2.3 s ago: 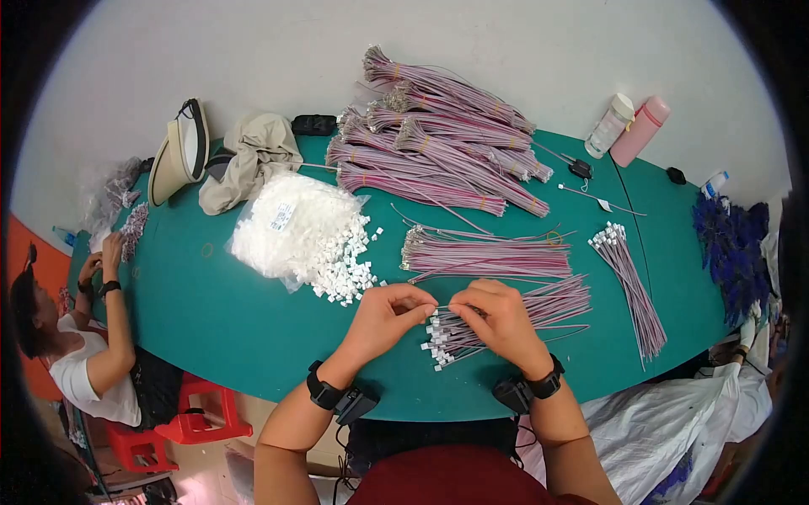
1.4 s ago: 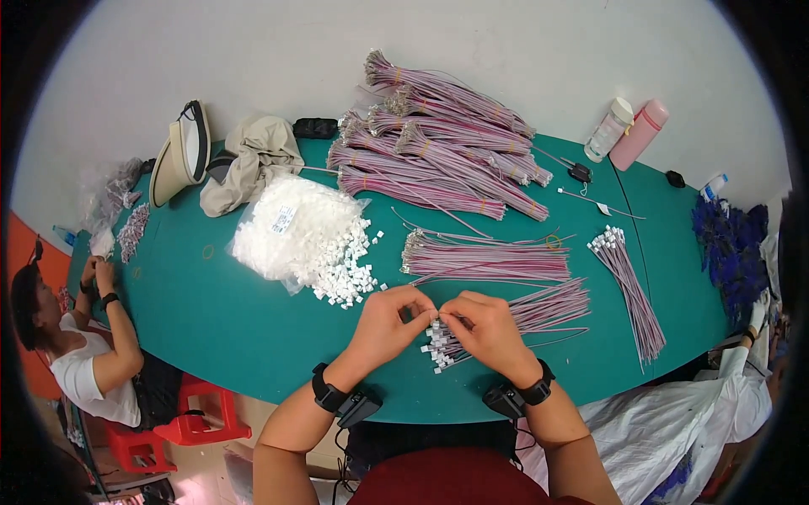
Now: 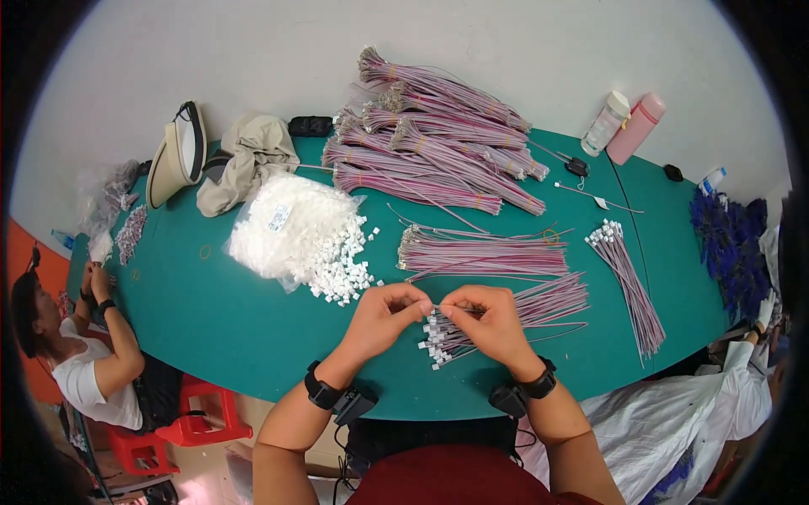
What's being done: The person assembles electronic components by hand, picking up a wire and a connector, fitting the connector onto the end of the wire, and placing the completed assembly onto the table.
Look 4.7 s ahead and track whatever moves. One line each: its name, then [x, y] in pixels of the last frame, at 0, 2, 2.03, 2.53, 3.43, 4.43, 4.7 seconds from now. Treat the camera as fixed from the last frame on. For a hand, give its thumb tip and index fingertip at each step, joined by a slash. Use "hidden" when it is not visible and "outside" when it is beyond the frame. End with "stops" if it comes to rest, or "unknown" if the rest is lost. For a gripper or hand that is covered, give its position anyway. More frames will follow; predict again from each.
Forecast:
left hand: [429, 307]/[428, 308] [419, 294]/[426, 292] [418, 294]/[425, 293] [420, 293]/[424, 295] [424, 305]/[429, 298] stops

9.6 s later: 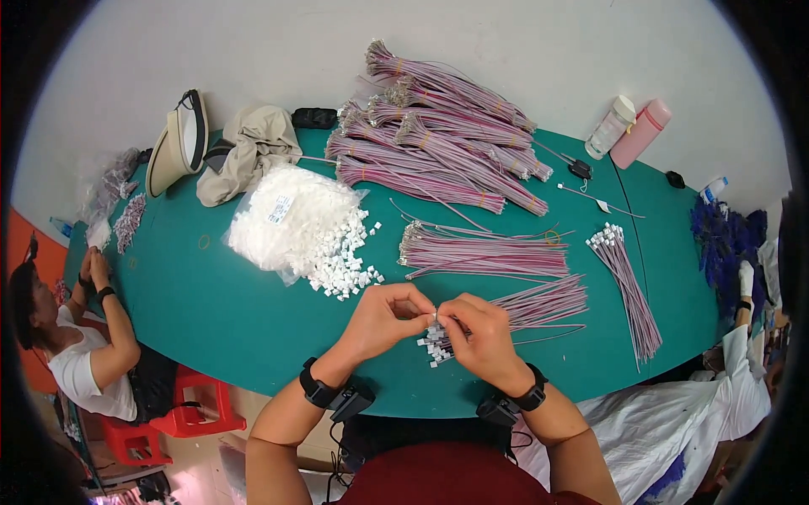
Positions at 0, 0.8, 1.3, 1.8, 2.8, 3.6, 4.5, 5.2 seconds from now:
pink and grey wire: hidden hidden hidden [472, 285] [465, 305] [472, 301] [483, 304] [477, 313]
left hand: [430, 320]/[430, 313] [430, 318]/[432, 307] [410, 292]/[409, 280] [412, 292]/[410, 284] [426, 305]/[424, 304] [379, 255]/[379, 247] [426, 294]/[431, 292] [431, 306]/[433, 301]
right hand: [443, 317]/[443, 313] [443, 313]/[446, 310] [464, 280]/[462, 266] [456, 286]/[458, 279] [440, 308]/[441, 301] [452, 300]/[453, 296] [458, 303]/[459, 299] [455, 313]/[456, 309]

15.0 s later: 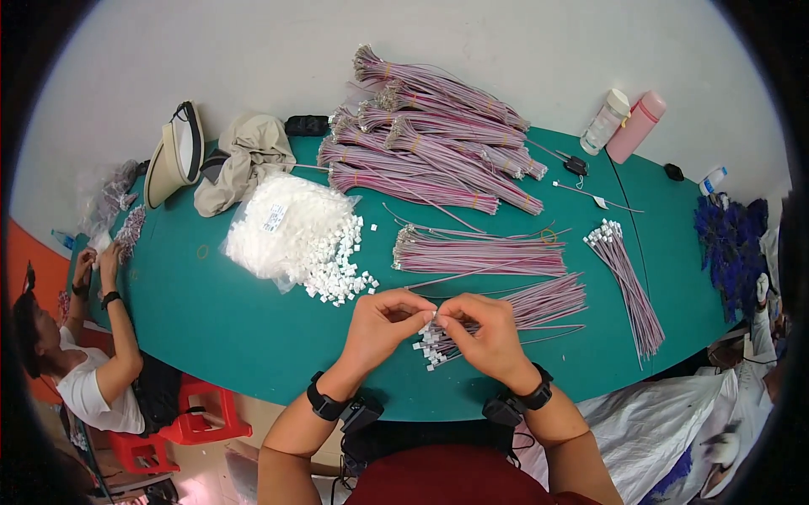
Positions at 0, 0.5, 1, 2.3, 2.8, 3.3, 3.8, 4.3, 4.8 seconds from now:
left hand: [430, 318]/[431, 308] [430, 318]/[430, 310] [428, 318]/[434, 304] [424, 315]/[422, 307] [428, 321]/[433, 310] [427, 313]/[428, 310] [361, 275]/[362, 266] [372, 273]/[371, 265] [424, 306]/[433, 300]

